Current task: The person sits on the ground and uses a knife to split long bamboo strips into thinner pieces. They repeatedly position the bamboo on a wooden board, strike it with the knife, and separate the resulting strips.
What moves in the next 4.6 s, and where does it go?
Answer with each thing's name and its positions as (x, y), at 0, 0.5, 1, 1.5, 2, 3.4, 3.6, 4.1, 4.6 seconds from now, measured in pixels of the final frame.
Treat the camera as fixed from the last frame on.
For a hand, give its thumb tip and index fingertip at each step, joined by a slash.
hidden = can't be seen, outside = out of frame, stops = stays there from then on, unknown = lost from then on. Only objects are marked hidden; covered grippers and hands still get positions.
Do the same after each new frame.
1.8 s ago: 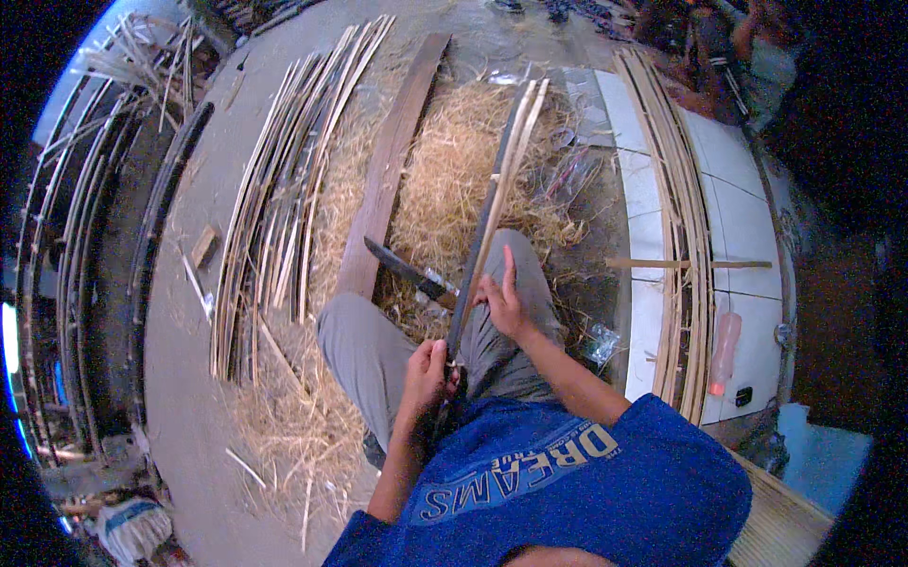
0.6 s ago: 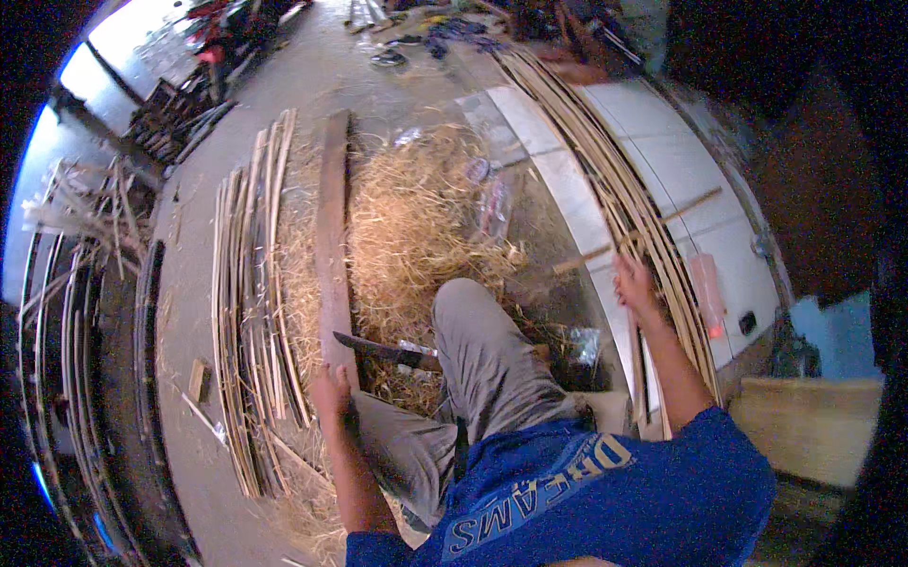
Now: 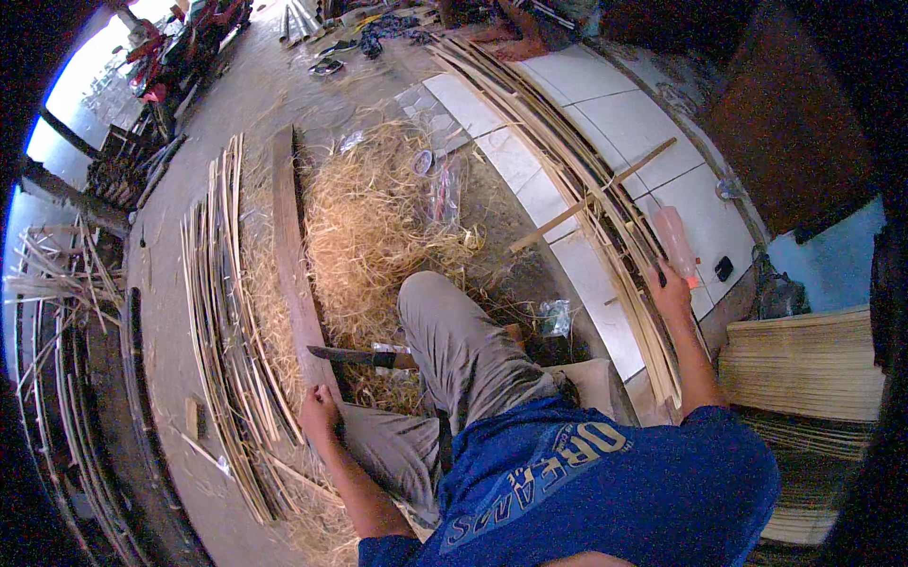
black-handled knife: (370, 357) (370, 357) (370, 357) (370, 357) (370, 357) (366, 324) (384, 227) (351, 358) (377, 366)
dark-backed bamboo strip: hidden hidden hidden hidden hidden hidden hidden (237, 375) (254, 329)
heap of bamboo shavings: (372, 220) (372, 220) (372, 220) (372, 220) (372, 220) (372, 220) (355, 227) (349, 248) (349, 248)
left hand: (324, 388)/(314, 386) (307, 415)/(297, 414) (303, 483)/(289, 483) outside outside (349, 532)/(323, 532) outside (285, 461)/(278, 463) (303, 423)/(301, 420)
right hand: (651, 272)/(660, 262) (639, 275)/(647, 264) (525, 277)/(523, 256) (432, 314)/(431, 320) (417, 339)/(413, 327) (392, 312)/(380, 302) (392, 237)/(393, 229) (388, 369)/(369, 350) (414, 371)/(392, 355)

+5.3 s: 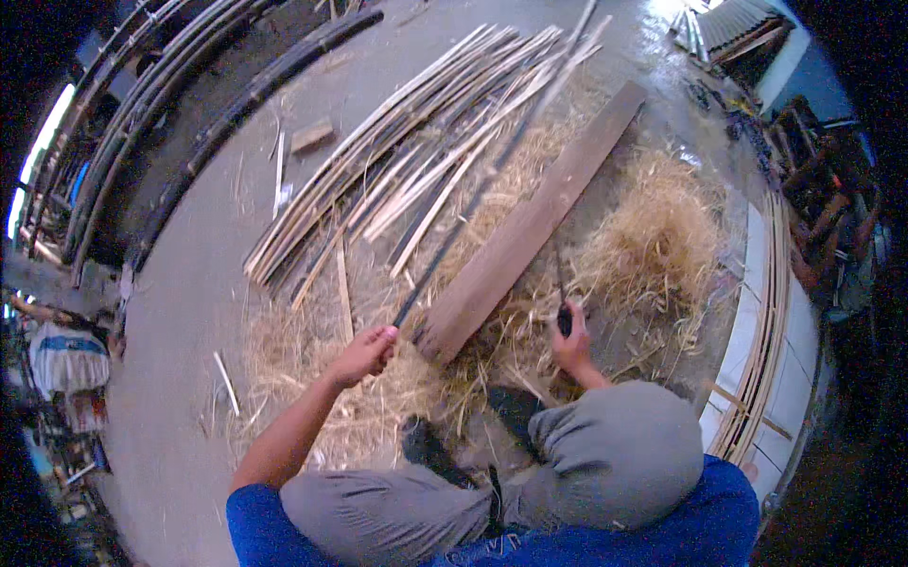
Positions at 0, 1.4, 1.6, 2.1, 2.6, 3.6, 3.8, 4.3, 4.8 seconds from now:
black-handled knife: (562, 286) (526, 271) (496, 304) (516, 292) (548, 278) (478, 387) (481, 381) (440, 339) (447, 318)
dark-backed bamboo strip: (485, 184) (503, 243) (494, 245) (461, 209) (504, 218) (528, 191) (514, 172) (537, 224) (527, 222)
pale bamboo strip: hidden hidden hidden (442, 249) (474, 214) stops
left hand: (392, 325)/(393, 338) (423, 374)/(421, 392) (420, 377)/(420, 389) (377, 298)/(368, 294) (410, 320)/(411, 329) (463, 255)/(457, 262) (457, 224)/(441, 223) (519, 238)/(515, 242) (523, 231)/(521, 236)
right hand: (556, 325)/(571, 303) (535, 322)/(537, 296) (533, 331)/(536, 306) (531, 329)/(536, 311) (537, 326)/(544, 313) (501, 411)/(490, 391) (503, 412)/(493, 393) (499, 401)/(493, 379) (499, 365)/(497, 348)

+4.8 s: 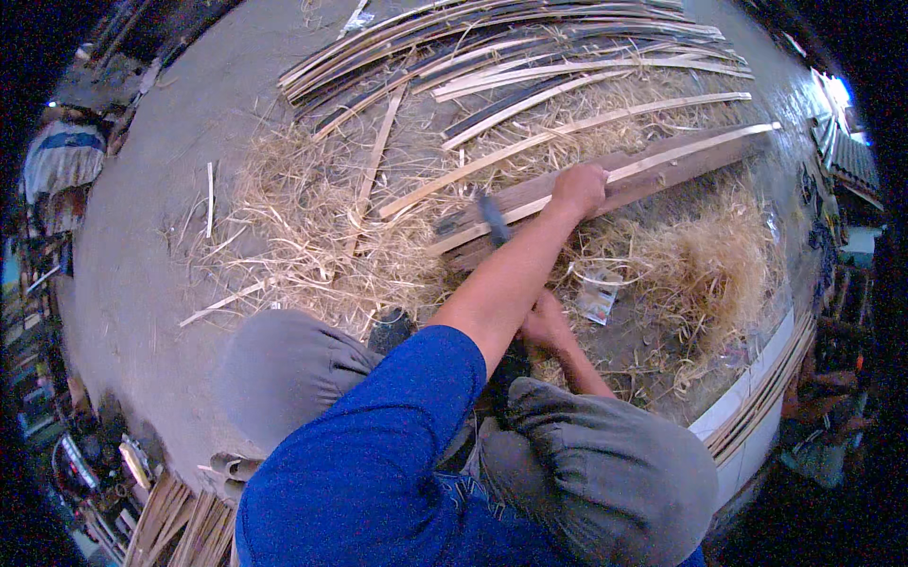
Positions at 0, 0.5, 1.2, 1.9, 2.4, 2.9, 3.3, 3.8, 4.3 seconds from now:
black-handled knife: (495, 223) (484, 230) (564, 252) (633, 240) (546, 234) (624, 220) (620, 213) (530, 240) (648, 227)
dark-backed bamboo strip: (613, 176) (613, 172) (638, 180) (592, 214) (599, 199) (550, 213) (511, 220) (529, 226) (488, 244)
left hand: (610, 182)/(603, 186) (611, 185)/(605, 187) (429, 224)/(422, 214) (424, 246)/(418, 260) (423, 254)/(411, 270) (373, 286)/(363, 298) (351, 283)/(342, 300) (396, 273)/(385, 287) (361, 285)/(349, 298)
right hand: (514, 298)/(520, 279) (498, 318)/(501, 297) (537, 298)/(560, 282) (617, 289)/(632, 276) (566, 275)/(576, 264) (602, 261)/(611, 250) (601, 260)/(610, 250) (575, 268)/(583, 258) (621, 260)/(628, 255)

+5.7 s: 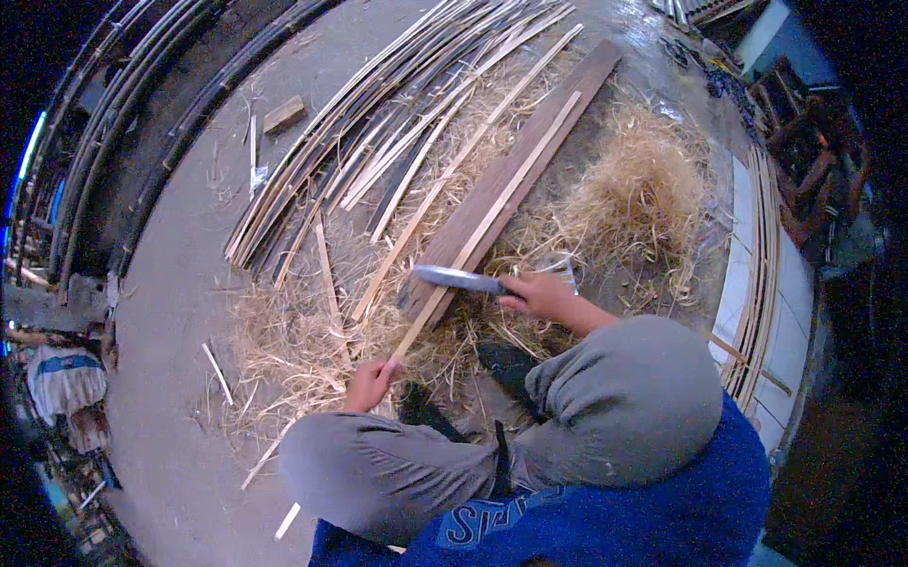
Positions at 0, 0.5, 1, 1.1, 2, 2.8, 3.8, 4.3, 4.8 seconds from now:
black-handled knife: (465, 281) (531, 202) (518, 213) (491, 244) (489, 237) (498, 225) (523, 217) (522, 178) (524, 202)
dark-backed bamboo strip: (427, 310) (408, 338) (405, 355) (404, 352) (405, 344) (410, 333) (346, 430) (319, 458) (323, 467)
left hand: (392, 362)/(388, 380) (372, 391)/(373, 414) (386, 379)/(393, 388) (389, 366)/(394, 381) (399, 357)/(400, 366) (397, 350)/(390, 354) (384, 370)/(383, 368) (371, 399)/(363, 394) (382, 409)/(370, 406)
right hand: (507, 301)/(507, 283) (549, 231)/(555, 225) (539, 240)/(544, 228) (533, 251)/(534, 235) (515, 269)/(522, 262) (518, 259)/(526, 242) (537, 246)/(545, 235) (564, 231)/(566, 219) (565, 232)/(566, 219)

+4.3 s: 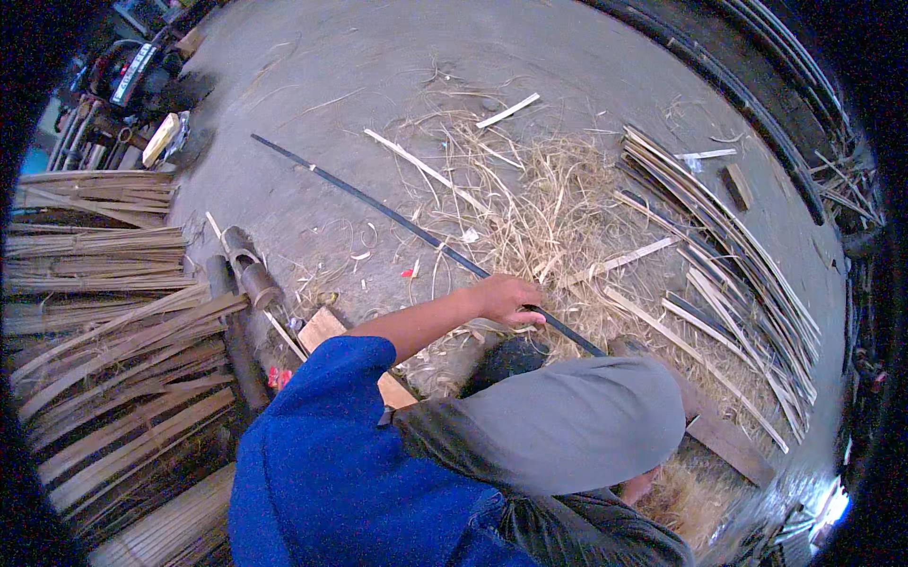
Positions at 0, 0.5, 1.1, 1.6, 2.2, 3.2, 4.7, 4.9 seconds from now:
black-handled knife: (691, 421) (676, 427) (656, 434) (645, 431) (647, 432) (645, 385) (641, 369) (574, 366)
dark-backed bamboo strip: (444, 249) (434, 253) (329, 209) stops
pale bamboo strip: hidden hidden hidden (731, 334) (773, 335) (670, 419) (686, 415) (684, 411)
left hand: (540, 322)/(535, 307) (528, 332)/(523, 315) (543, 208)/(547, 193) (647, 324)/(645, 312) (752, 320)/(756, 303) (683, 413)/(685, 404) (695, 416)/(691, 412) (698, 416)/(691, 413)
right hand: (650, 460)/(656, 459) (650, 462)/(657, 461) (632, 448)/(635, 449) (619, 443)/(629, 449) (617, 442)/(629, 451) (615, 431)/(611, 423) (611, 419)/(609, 413) (611, 419)/(604, 408)

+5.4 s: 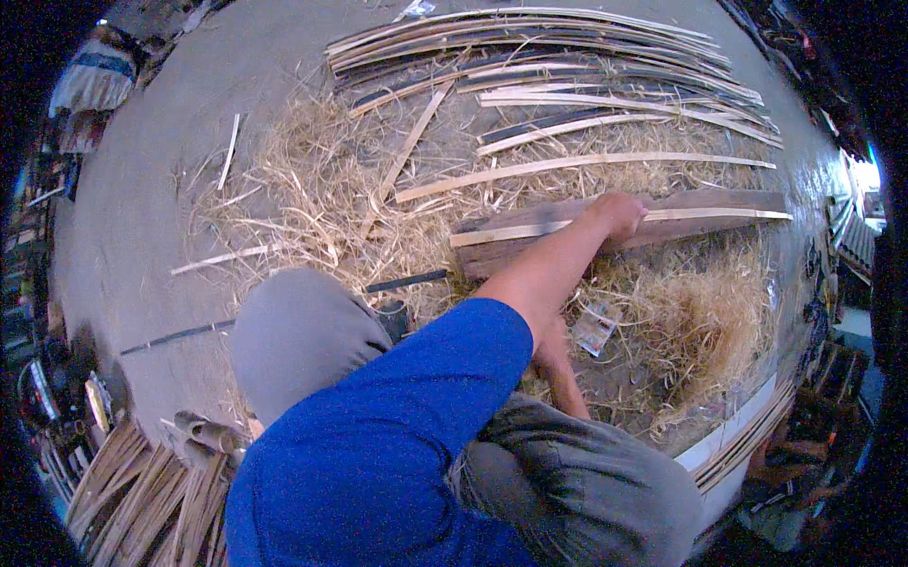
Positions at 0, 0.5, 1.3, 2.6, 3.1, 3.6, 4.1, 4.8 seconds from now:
black-handled knife: (444, 272) (452, 251) (599, 271) (630, 257) (569, 259) (482, 269) (598, 247) (626, 254)
pale bamboo strip: (641, 215) (640, 212) (646, 208) (594, 229) (577, 232) (581, 230) (569, 232) (529, 232)
left hand: (644, 214)/(633, 217) (637, 215)/(625, 216) (465, 240)/(460, 233) (417, 256)/(403, 274) (405, 261)/(394, 262) (439, 250)/(426, 259) (399, 263)/(377, 287) (373, 265)/(360, 282)
right hand: (520, 314)/(522, 305) (488, 323)/(489, 312) (571, 300)/(570, 299) (611, 292)/(620, 285) (573, 303)/(577, 293) (532, 313)/(541, 300) (585, 293)/(596, 285) (615, 293)/(623, 280)

